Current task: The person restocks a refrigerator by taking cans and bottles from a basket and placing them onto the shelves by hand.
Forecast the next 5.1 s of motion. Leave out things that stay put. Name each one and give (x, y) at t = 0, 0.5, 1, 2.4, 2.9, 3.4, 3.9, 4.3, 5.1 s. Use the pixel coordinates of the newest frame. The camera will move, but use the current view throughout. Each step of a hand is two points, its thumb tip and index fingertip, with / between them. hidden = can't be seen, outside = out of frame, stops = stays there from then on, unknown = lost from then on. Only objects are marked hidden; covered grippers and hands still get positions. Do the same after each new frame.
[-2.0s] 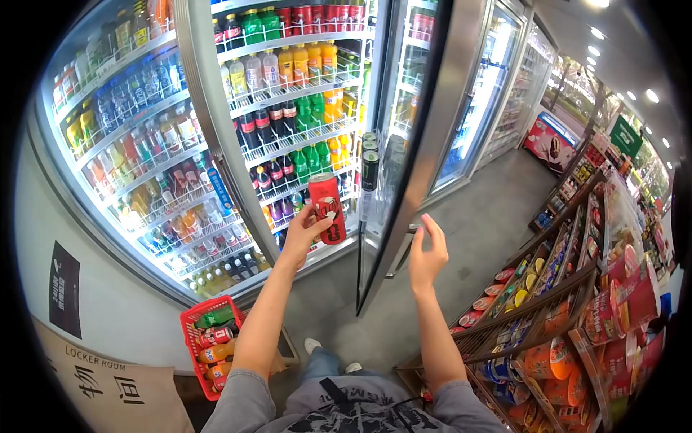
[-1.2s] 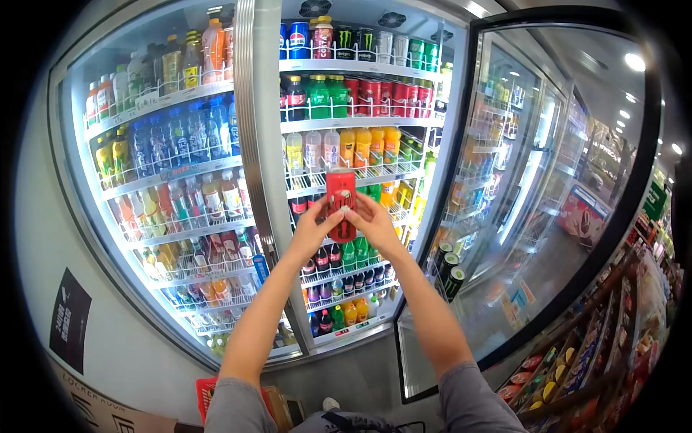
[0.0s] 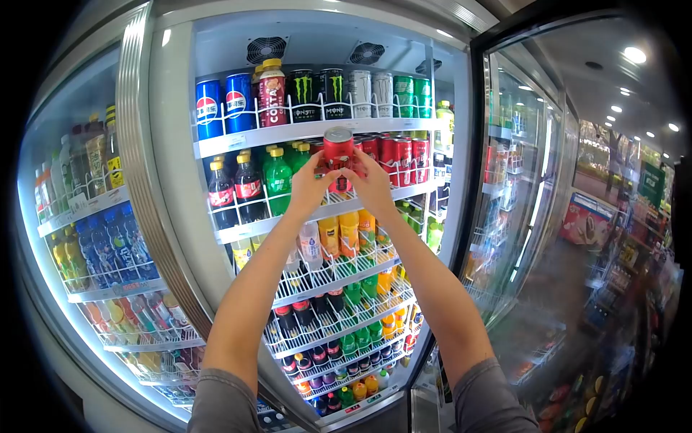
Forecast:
red cola can: (339, 159) (338, 162) (336, 171) (333, 177) stops
left hand: (339, 172)/(327, 151) (337, 174)/(327, 157) (332, 178)/(318, 158) (249, 407)/(238, 391) outside unknown
right hand: (344, 172)/(354, 147) (344, 173)/(350, 152) (341, 177)/(348, 159) (265, 391)/(257, 374) outside outside unknown

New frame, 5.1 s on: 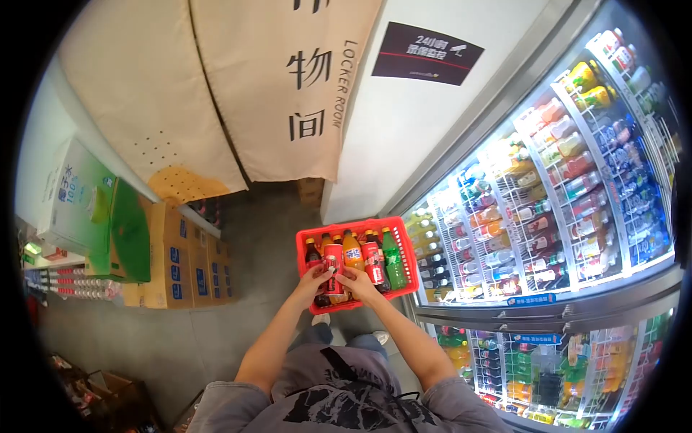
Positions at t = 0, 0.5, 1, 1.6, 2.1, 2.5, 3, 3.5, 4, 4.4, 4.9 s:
red cola can: (334, 267) (423, 273) (521, 333) (545, 347) (543, 329) (541, 324) (548, 349) (513, 427) outside outside (574, 423)
glass refrigerator door: (541, 373) (541, 373) (541, 373) (601, 383) (602, 372) (599, 369) (582, 397) (536, 431) outside hidden hidden
left hand: (327, 270)/(325, 268) (420, 280)/(419, 265) (515, 339)/(518, 318) (541, 353)/(546, 331) (539, 336)/(544, 318) (535, 331)/(541, 312) (544, 356)/(549, 336) (507, 432)/(520, 415) outside outside (571, 428)/(581, 416)
right hand: (338, 277)/(339, 271) (423, 285)/(430, 267) (548, 342)/(554, 336) (564, 336)/(557, 332) (565, 331)/(551, 330) (564, 332)/(550, 329) (540, 374)/(522, 379) outside outside outside (566, 432)/(574, 428)

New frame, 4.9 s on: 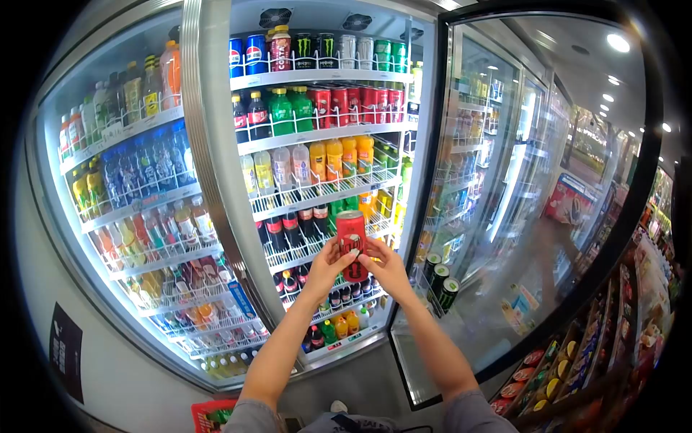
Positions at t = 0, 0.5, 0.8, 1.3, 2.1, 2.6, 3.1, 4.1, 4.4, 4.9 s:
red cola can: (353, 247) (335, 179) (344, 162) (341, 101) (332, 93) (332, 94) (334, 95) (328, 107) stops
left hand: (353, 255)/(347, 236) (331, 181)/(327, 174) (340, 165)/(335, 155) (335, 112)/(328, 94) (328, 99)/(323, 88) (327, 101)/(322, 87) (328, 101)/(323, 88) (327, 110)/(315, 102) (329, 109)/(318, 92) (323, 113)/(320, 98)
right hand: (361, 258)/(365, 238) (338, 185)/(344, 172) (346, 169)/(353, 156) (341, 113)/(352, 97) (333, 101)/(342, 87) (331, 103)/(340, 88) (333, 105)/(343, 90) (330, 112)/(338, 98) (332, 109)/(337, 100) (354, 114)/(354, 106)

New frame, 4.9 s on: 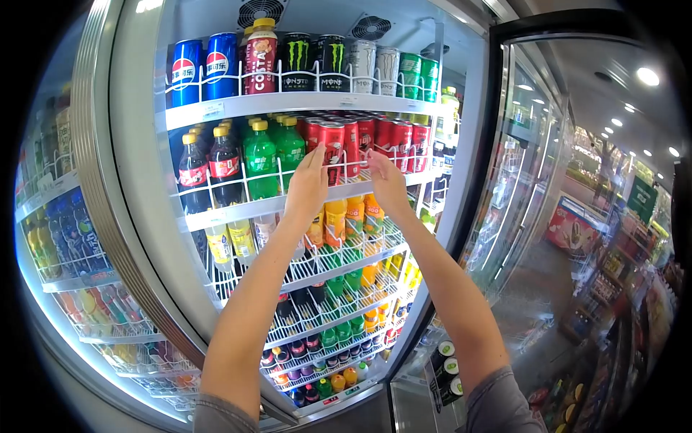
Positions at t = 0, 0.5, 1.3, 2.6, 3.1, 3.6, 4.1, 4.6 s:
left hand: (325, 168)/(321, 143) (324, 258)/(314, 238) outside outside outside outside outside outside
right hand: (373, 168)/(371, 154) (354, 258)/(350, 243) outside outside outside outside outside outside

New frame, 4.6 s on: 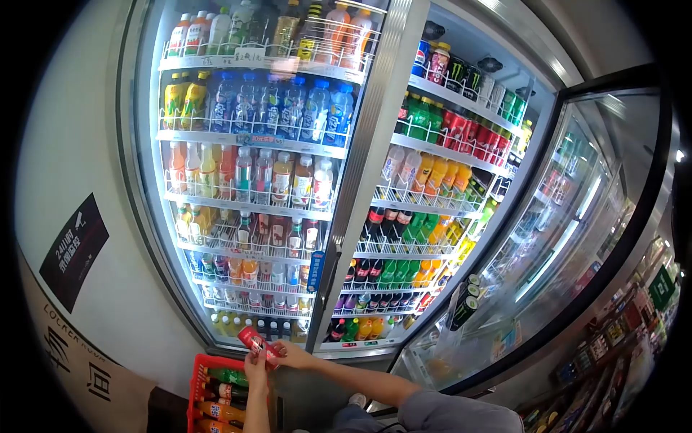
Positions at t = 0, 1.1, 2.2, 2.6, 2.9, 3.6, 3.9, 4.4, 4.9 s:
red cola can with white lettering: (258, 345) (472, 252) (496, 130) (487, 134) (480, 140) stops
left hand: (261, 351)/(259, 351) (470, 260)/(464, 246) (490, 136)/(492, 122) (484, 138)/(482, 126) (479, 138)/(474, 132) (464, 200)/(465, 189) (429, 226)/(428, 219) (408, 266)/(405, 258) (327, 339)/(322, 333)
right hand: (271, 360)/(271, 347) (478, 260)/(478, 245) (494, 140)/(503, 130) (485, 142)/(493, 133) (481, 144)/(489, 136) (479, 193)/(479, 190) (452, 227)/(449, 224) (444, 246)/(436, 241) (382, 301)/(372, 298)

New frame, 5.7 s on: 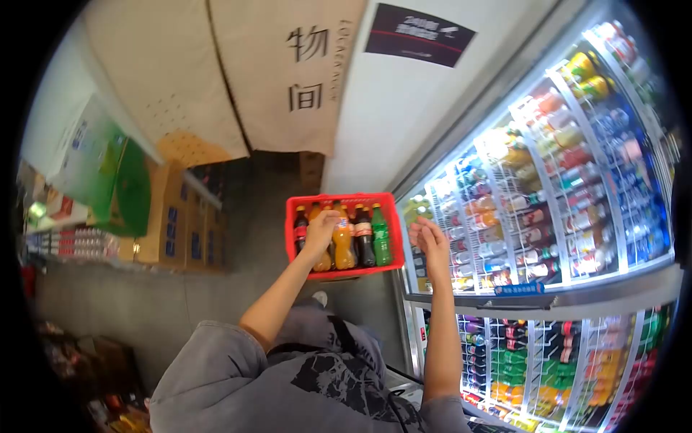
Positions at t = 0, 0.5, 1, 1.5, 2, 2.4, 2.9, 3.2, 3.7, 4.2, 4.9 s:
orange Fanta bottle: (318, 238) (318, 238) (319, 236) (326, 233) (428, 251) (478, 298) (517, 350) (525, 386) (523, 423) (537, 415) (560, 411)
left hand: (335, 218)/(338, 215) (311, 241)/(307, 232) (314, 241)/(314, 241) (329, 233)/(325, 233) (427, 253)/(429, 240) (479, 299)/(485, 286) (518, 357)/(524, 342) (527, 390)/(532, 379) (525, 425)/(529, 417) (539, 415)/(545, 407) (557, 412)/(566, 405)
right hand: (425, 228)/(419, 220) (337, 234)/(336, 229) (315, 242)/(328, 237) (328, 244)/(340, 234) (427, 264)/(440, 249) (472, 312)/(488, 298) (515, 365)/(525, 354) (525, 399)/(532, 393) outside (535, 422)/(542, 424) (558, 412)/(563, 420)

